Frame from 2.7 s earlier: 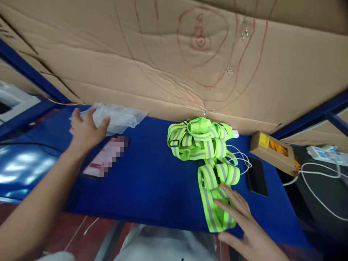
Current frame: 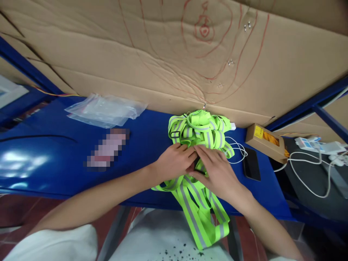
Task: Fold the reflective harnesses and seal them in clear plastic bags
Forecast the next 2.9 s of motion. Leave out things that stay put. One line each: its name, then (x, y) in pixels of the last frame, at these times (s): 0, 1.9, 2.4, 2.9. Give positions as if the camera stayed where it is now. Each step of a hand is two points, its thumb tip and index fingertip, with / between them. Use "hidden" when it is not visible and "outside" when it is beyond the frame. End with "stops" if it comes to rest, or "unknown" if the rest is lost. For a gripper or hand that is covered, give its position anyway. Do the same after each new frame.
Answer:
neon green reflective harness: (197, 194) (185, 141) (194, 151) (191, 168)
left hand: (192, 161)/(192, 156) (56, 88)/(61, 94) (2, 75)/(29, 101) (88, 123)/(89, 124)

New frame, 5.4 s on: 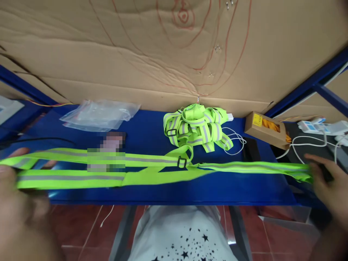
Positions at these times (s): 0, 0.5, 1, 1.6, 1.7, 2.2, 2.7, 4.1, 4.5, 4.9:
neon green reflective harness: (171, 165) (175, 179) (191, 176) (193, 179) (196, 182) (198, 178) (197, 177) (191, 169) (181, 163) (189, 173)
right hand: (310, 168)/(308, 156) (317, 167)/(302, 166) (271, 170)/(275, 157) (217, 180)/(199, 161) (214, 182)/(197, 162) (216, 179)/(202, 153) (208, 197)/(200, 159) (199, 149)/(193, 142) (188, 163)/(183, 157) (187, 151)/(186, 139)

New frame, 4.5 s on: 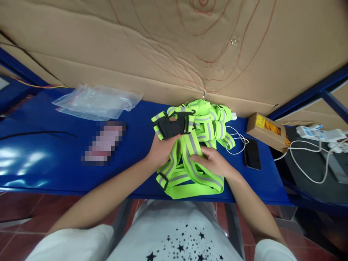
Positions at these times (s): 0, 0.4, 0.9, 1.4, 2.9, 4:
neon green reflective harness: (186, 159) (195, 170) (201, 161) (206, 157) (192, 161) (201, 150)
left hand: (188, 133)/(183, 125) (203, 154)/(200, 138) (211, 155)/(212, 137) (218, 156)/(219, 148) (198, 146)/(211, 143) (204, 137)/(212, 134)
right hand: (193, 160)/(187, 153) (195, 148)/(193, 136) (205, 131)/(203, 118) (212, 126)/(212, 113) (202, 157)/(187, 152) (215, 143)/(200, 133)

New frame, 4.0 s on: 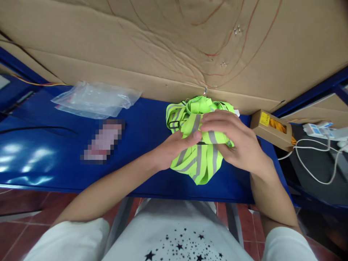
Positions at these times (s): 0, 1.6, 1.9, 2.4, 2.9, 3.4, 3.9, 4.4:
neon green reflective harness: (199, 151) (199, 148) (198, 150) (202, 148) (183, 147) (185, 146) (180, 135) (179, 131)
left hand: (203, 137)/(212, 132) (190, 160)/(216, 150) (190, 162)/(211, 157) (201, 163)/(208, 155) unknown
right hand: (215, 143)/(198, 132) (208, 139)/(205, 115) (205, 143)/(203, 119) (207, 140)/(203, 124) (200, 148)/(185, 143) (195, 131)/(193, 116) (189, 152)/(190, 148) (197, 143)/(192, 143)

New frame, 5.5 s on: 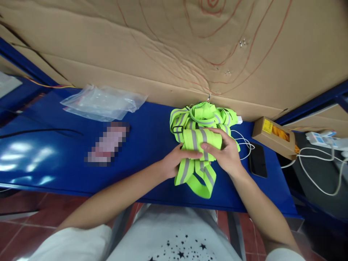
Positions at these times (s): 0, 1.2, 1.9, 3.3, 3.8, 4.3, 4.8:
neon green reflective harness: (198, 156) (201, 153) (211, 159) (206, 154) (218, 148) stops
clear plastic zip bag: hidden hidden hidden hidden hidden (118, 103) (183, 135)
left hand: (203, 156)/(205, 147) (200, 174)/(204, 140) (206, 170)/(219, 170) (208, 157)/(204, 136) (118, 85)/(97, 78) (114, 90)/(108, 92) (189, 176)/(205, 179)
right hand: (199, 146)/(203, 131) (208, 161)/(200, 147) (217, 157)/(206, 155) (200, 162)/(207, 147) (211, 153)/(220, 144) (211, 148)/(219, 140) (215, 143)/(215, 135)

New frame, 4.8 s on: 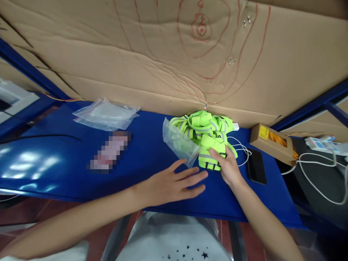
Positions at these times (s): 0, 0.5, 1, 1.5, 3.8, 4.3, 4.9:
neon green reflective harness: (213, 154) (215, 157) (212, 166) (203, 161) (178, 169) stops
clear plastic zip bag: (181, 142) (179, 141) (186, 147) (183, 145) (181, 167) stops
left hand: (186, 182)/(202, 185) (187, 159)/(199, 142) (196, 169)/(206, 147) (194, 168)/(203, 146) (193, 159)/(191, 152) (186, 149)/(187, 151) (182, 144)/(178, 149)
right hand: (210, 149)/(211, 141) (211, 157)/(211, 146) (206, 165)/(203, 158) (205, 168)/(202, 151) (198, 175)/(191, 165) (201, 162)/(203, 165) (201, 158)/(203, 150)

